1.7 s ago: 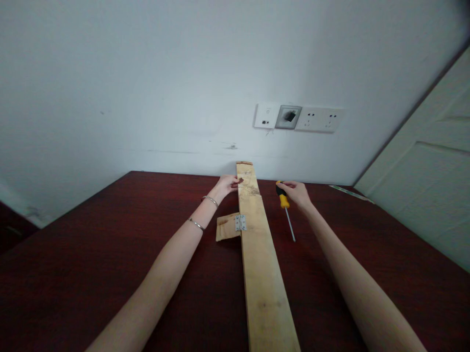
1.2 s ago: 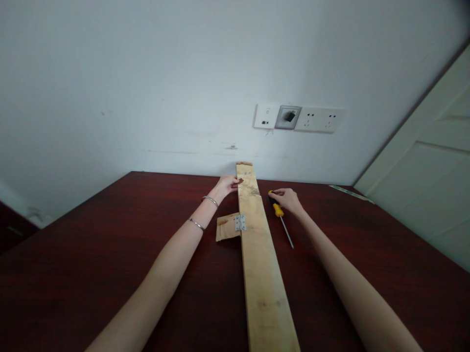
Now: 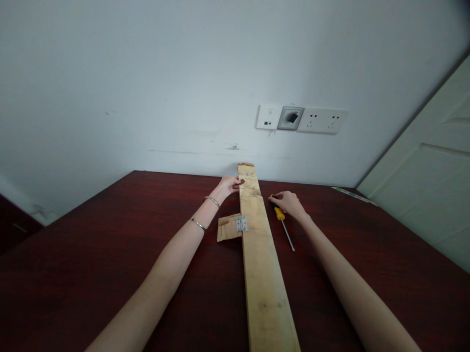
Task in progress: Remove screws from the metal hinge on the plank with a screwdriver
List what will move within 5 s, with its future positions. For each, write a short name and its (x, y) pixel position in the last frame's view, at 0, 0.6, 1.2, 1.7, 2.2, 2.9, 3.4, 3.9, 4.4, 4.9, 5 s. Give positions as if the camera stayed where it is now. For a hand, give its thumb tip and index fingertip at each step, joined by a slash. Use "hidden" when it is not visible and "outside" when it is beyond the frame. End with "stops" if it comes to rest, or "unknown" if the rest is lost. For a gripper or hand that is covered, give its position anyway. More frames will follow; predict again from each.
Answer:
long wooden plank with metal hinge: (260, 252) (260, 254) (259, 255) (260, 256) (263, 261) (264, 257) (263, 257) (260, 259) (262, 259) stops
small hinged wooden flap: (228, 228) (229, 228) (228, 227) (229, 226) (227, 230) (228, 226) (225, 223) (235, 212) (257, 219) stops
left hand: (241, 184)/(245, 179) (242, 184)/(244, 178) (242, 185)/(244, 178) (243, 183)/(244, 177) (237, 180)/(237, 180) (223, 253)/(226, 208) (212, 239)/(224, 203) (233, 216)/(239, 180) (268, 237)/(273, 193) (264, 228)/(269, 197) (254, 204)/(255, 187)
right hand: (270, 199)/(274, 198) (272, 189)/(274, 187) (265, 218)/(264, 212) (259, 221)/(256, 218) (262, 220)/(257, 218) (264, 219)/(259, 216) stops

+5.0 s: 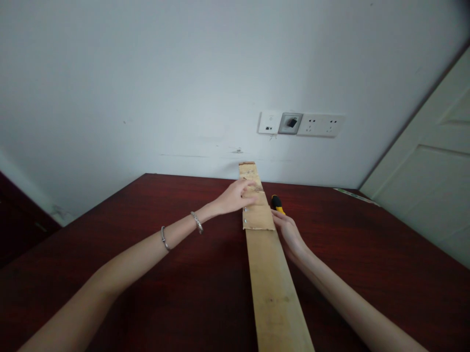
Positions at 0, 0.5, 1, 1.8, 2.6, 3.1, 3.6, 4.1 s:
long wooden plank with metal hinge: (265, 252) (264, 250) (260, 248) (258, 245) (260, 246) (261, 243) stops
small hinged wooden flap: (258, 215) (257, 215) (254, 211) (251, 207) (259, 211) (252, 199) (233, 206) (234, 211)
left hand: (256, 201)/(257, 187) (248, 194)/(250, 198) (245, 192)/(247, 195) (243, 190)/(244, 195) (263, 225)/(275, 208) (253, 215)/(267, 186) (225, 218)/(238, 192) (228, 229)/(237, 195)
right hand: (265, 215)/(261, 210) (264, 215)/(260, 209) (264, 211)/(259, 209) (261, 234)/(258, 239) (266, 234)/(262, 239) (266, 232)/(263, 238) (270, 230)/(267, 236) (271, 229)/(266, 235)

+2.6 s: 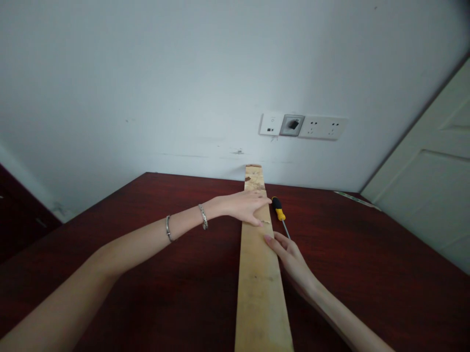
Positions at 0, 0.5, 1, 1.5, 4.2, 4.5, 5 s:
long wooden plank with metal hinge: (258, 247) (258, 245) (261, 246) (260, 246) (338, 236) (377, 253) (392, 260)
small hinged wooden flap: (258, 212) (250, 199) (231, 207) (233, 211) (288, 215) (320, 228) (341, 238)
left hand: (262, 226)/(274, 210) (251, 216)/(267, 187) (223, 218)/(238, 192) (227, 229)/(237, 196) unknown
right hand: (264, 236)/(260, 240) (265, 233)/(262, 239) (269, 231)/(265, 237) (269, 230)/(265, 236) (333, 274)/(361, 248) (376, 295)/(413, 275) (400, 308)/(427, 290)

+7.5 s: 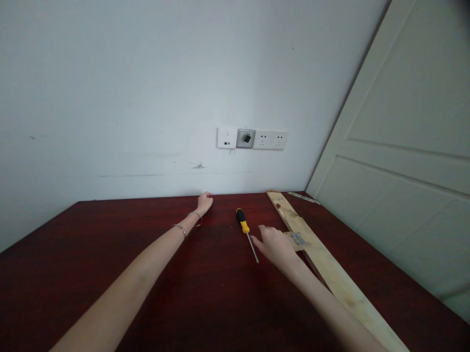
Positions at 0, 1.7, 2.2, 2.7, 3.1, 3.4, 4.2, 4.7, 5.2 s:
yellow and black screwdriver: (245, 228) (269, 208) stops
left hand: (209, 200)/(213, 195) (206, 202)/(212, 200) (207, 203)/(211, 200) (175, 216)/(181, 212) (157, 228)/(163, 222) (159, 229)/(165, 224) (161, 229)/(165, 224) (202, 219)/(202, 219) (287, 254)/(281, 236)
right hand: (255, 235)/(259, 235) (262, 202)/(265, 198) (259, 202)/(263, 201) (221, 218)/(224, 210) (210, 229)/(218, 219) (212, 232)/(218, 223) (214, 233)/(218, 223) (297, 241)/(296, 226) (336, 293)/(349, 262)

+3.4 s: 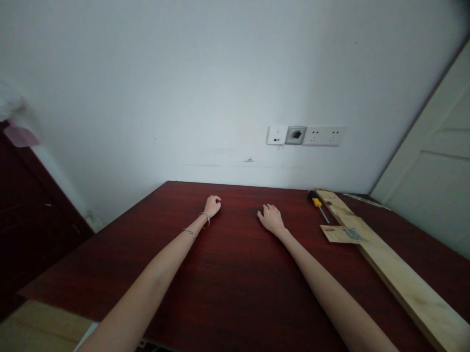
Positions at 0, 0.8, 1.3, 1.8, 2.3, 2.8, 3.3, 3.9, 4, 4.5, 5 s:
long wooden plank with metal hinge: (373, 245) (373, 245) (373, 245) (373, 245) (382, 257) (380, 253) (306, 241) (274, 243) (270, 241) stops
small hinged wooden flap: (336, 234) (336, 234) (336, 234) (338, 232) (340, 231) (337, 228) (275, 218) (249, 221) (245, 221) stops
left hand: (218, 203)/(222, 201) (220, 203)/(222, 201) (252, 201)/(252, 201) (337, 242)/(330, 227) (340, 244)/(335, 220) (334, 238)/(330, 218) (267, 230)/(273, 211) unknown
right hand: (260, 212)/(264, 207) (262, 212)/(264, 206) (350, 230)/(350, 218) (399, 287)/(423, 265) (396, 284)/(416, 258) (395, 284)/(417, 262) (311, 273)/(334, 252) (271, 271)/(292, 250) (267, 269)/(288, 249) (266, 266)/(286, 248) (265, 266)/(284, 247)

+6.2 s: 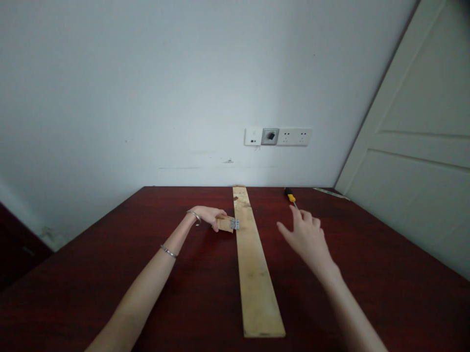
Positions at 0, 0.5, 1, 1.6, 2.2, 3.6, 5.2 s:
yellow and black screwdriver: (292, 198) (292, 198) (291, 198) (278, 181) (243, 181) (242, 190) (241, 191)
right hand: (280, 223)/(290, 207) (295, 195)/(302, 195) (287, 200)/(294, 198) (275, 177)/(276, 182) (238, 181)/(241, 178) (238, 190)/(242, 189) (237, 193)/(238, 188)

